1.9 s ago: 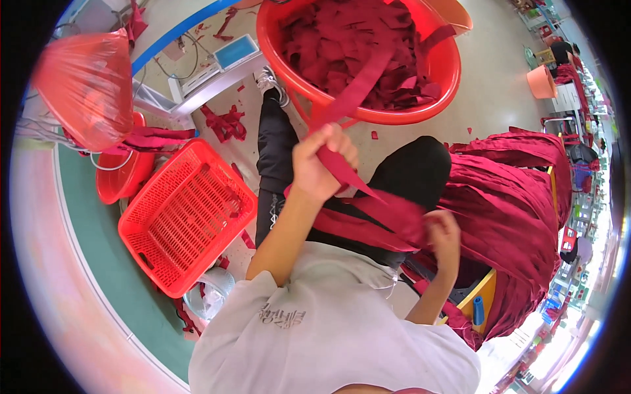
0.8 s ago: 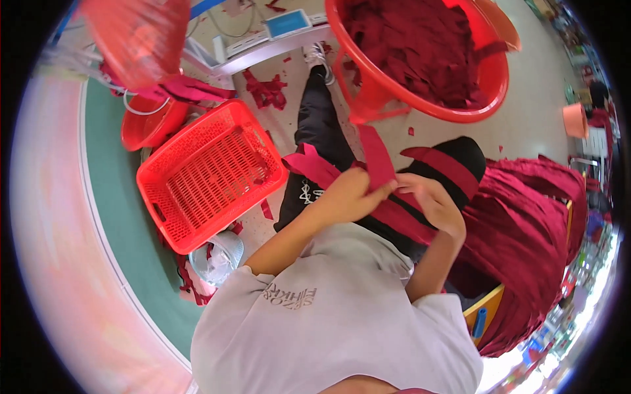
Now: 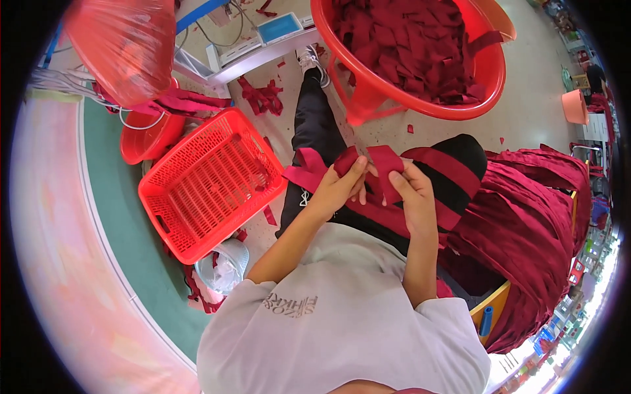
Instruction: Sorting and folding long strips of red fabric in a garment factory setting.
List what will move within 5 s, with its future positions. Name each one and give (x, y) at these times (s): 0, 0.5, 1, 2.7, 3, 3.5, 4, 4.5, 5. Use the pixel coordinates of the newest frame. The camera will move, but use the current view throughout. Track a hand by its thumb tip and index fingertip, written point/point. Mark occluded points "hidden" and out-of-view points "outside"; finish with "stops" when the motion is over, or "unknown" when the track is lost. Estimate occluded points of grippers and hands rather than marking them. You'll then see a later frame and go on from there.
bundle of long red fabric strips: (380, 209) (360, 195) (350, 194) (344, 173) (372, 162) (360, 188) (356, 191) (367, 195) (363, 194)
left hand: (365, 158)/(375, 174) (349, 155)/(361, 147) (327, 134)/(355, 144) (303, 65)/(363, 96) (399, 166)/(418, 178) (368, 144)/(396, 151) (347, 147)/(375, 154) (332, 148)/(369, 161) (354, 153)/(371, 166)
right hand: (394, 172)/(385, 169) (360, 182)/(364, 167) (344, 190)/(352, 179) (368, 186)/(370, 170) (354, 197)/(358, 178) (361, 191)/(358, 174) (364, 188)/(363, 185) (377, 188)/(367, 184) (373, 193)/(380, 180)

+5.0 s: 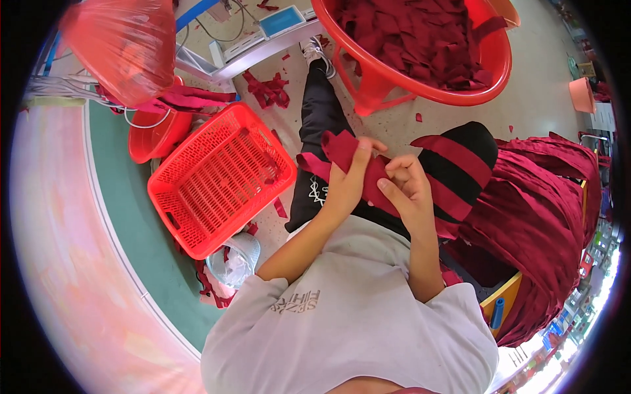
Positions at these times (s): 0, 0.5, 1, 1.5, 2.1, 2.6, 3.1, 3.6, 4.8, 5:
bundle of long red fabric strips: (373, 182) (358, 169) (422, 204) (390, 197) (442, 170) (423, 160) (401, 178) (383, 182) (420, 199) (429, 202)
long red fabric strip: hidden hidden hidden hidden hidden hidden hidden hidden (551, 93) (563, 120)
left hand: (362, 141)/(380, 153) (345, 118)/(378, 159) (186, 117)/(193, 158) (169, 134)/(172, 155) (117, 122)/(119, 135) (87, 111)/(86, 116) (56, 148)/(61, 160) (233, 113)/(231, 134) (392, 142)/(414, 163) (403, 131)/(438, 147)
right hand: (382, 181)/(389, 168) (349, 193)/(368, 144) (565, 215)/(566, 205) (542, 227)/(544, 222) (597, 230)/(597, 226) (592, 225)/(589, 221) (568, 230)/(565, 224) (496, 116)/(500, 105) unknown

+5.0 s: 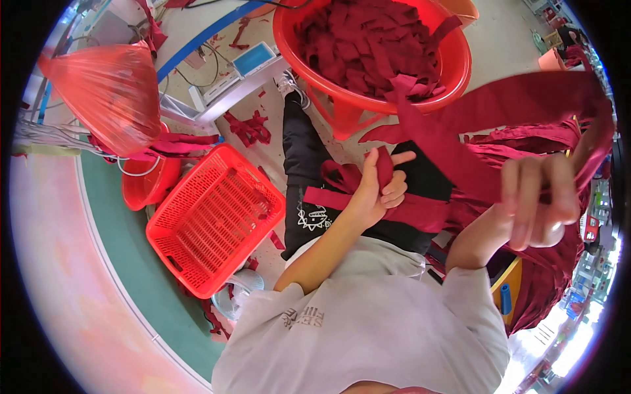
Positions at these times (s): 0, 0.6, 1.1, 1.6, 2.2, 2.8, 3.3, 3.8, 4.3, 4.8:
bundle of long red fabric strips: (409, 210) (412, 209) (402, 208) (374, 200) (353, 182) (359, 191) (363, 197) (357, 201) (373, 203) (373, 203)
long red fabric strip: (503, 103) (469, 149) (476, 166) (378, 138) (384, 138) (381, 136) (497, 157) hidden hidden hidden
left hand: (373, 149)/(409, 158) (384, 157)/(377, 188) (363, 166)/(376, 180) (326, 158)/(359, 155) (387, 184)/(391, 185) (348, 164)/(365, 177) (192, 188)/(198, 203) (203, 186)/(211, 194) (262, 184)/(269, 195) (276, 175)/(285, 187)
right hand: (529, 207)/(556, 125) (558, 173)/(554, 156) (557, 114)/(548, 88) (411, 221)/(412, 228) (380, 209)/(376, 187) (384, 224)/(390, 223) (557, 217)/(560, 212) (485, 187)/(488, 172) (393, 62)/(391, 59) (421, 49)/(410, 41)

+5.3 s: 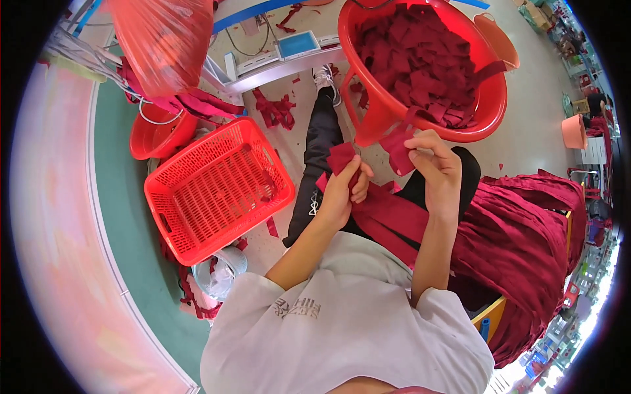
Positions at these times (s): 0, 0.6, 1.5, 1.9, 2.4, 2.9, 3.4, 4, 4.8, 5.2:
bundle of long red fabric strips: (389, 217) (376, 216) (388, 210) (399, 219) (398, 223) (396, 223) (393, 218) (394, 217) (421, 220) (395, 204)
long red fabric strip: (399, 148) (416, 145) (441, 154) (433, 154) (475, 197) hidden hidden hidden hidden hidden
long red fabric strip: hidden hidden hidden hidden hidden hidden hidden (441, 106) (387, 163) (444, 167)
left hand: (354, 158)/(366, 175) (351, 157)/(369, 162) (324, 146)/(324, 173) (356, 183)/(347, 205) (351, 170)/(347, 189) (338, 170)/(334, 189) (330, 169)/(326, 189) (338, 177)/(331, 194) (361, 155)/(384, 188) (282, 125)/(293, 148)
right hand: (417, 156)/(412, 148) (376, 195)/(369, 182) (415, 183)/(414, 181) (445, 123)/(450, 116) (455, 235)/(461, 243) (429, 227)/(427, 224) (455, 110)/(459, 97) (451, 132)/(456, 133) (344, 302)/(356, 294) (418, 245)/(421, 254)

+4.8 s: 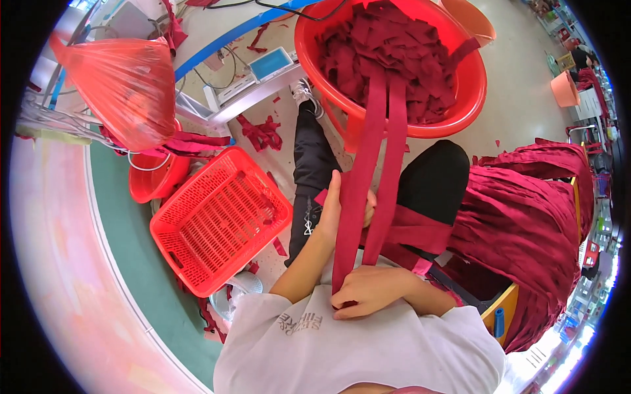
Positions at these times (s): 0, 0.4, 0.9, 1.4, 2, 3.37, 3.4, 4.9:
bundle of long red fabric strips: (409, 229) (377, 218) (378, 222) (356, 216) (369, 230) (386, 222) (384, 221) (400, 227)
long red fabric strip: (365, 177) (426, 169) (466, 152) (367, 206) (351, 209) (462, 106) (461, 106) hidden
left hand: (338, 173)/(367, 202) (253, 162)/(268, 182) (294, 189)/(302, 204) (388, 246)/(384, 252) (342, 187)/(359, 189) (300, 192)/(300, 210) (300, 193)/(300, 211) (289, 182)/(308, 196)
right hand: (343, 317)/(355, 308) (416, 249)/(420, 257) (447, 196)/(444, 189) (365, 190)/(355, 181) (363, 216)/(355, 212) (460, 120)/(470, 111) (464, 122)/(475, 114) (445, 222)/(439, 221)

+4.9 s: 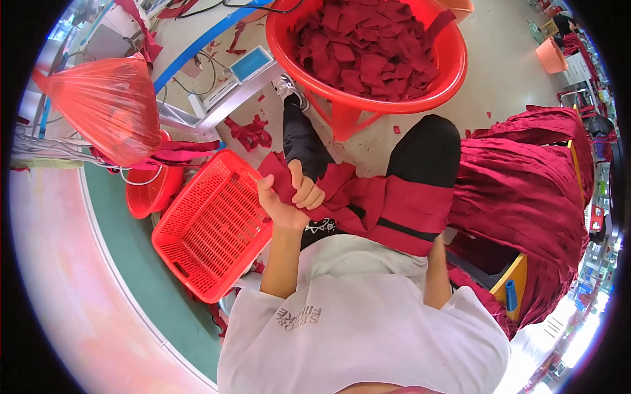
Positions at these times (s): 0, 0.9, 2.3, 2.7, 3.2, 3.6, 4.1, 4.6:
bundle of long red fabric strips: (385, 207) (372, 209) (380, 148) (380, 216) (358, 190) (372, 199) (372, 202) (383, 198)
long red fabric strip: hidden hidden hidden hidden hidden hidden (443, 32) (511, 70)
left hand: (266, 182)/(287, 192) (268, 240)/(316, 201) (147, 194)/(162, 216) (173, 199)/(183, 220) (183, 195)/(194, 216) (205, 199)/(216, 220) (237, 195)/(245, 216) (281, 177)/(285, 200)
right hand: (439, 196)/(433, 197) (311, 253)/(303, 241) (520, 119)/(527, 96) (536, 185)/(541, 185) (479, 187)/(482, 169) (395, 66)/(395, 57) (438, 34)/(463, 27) unknown

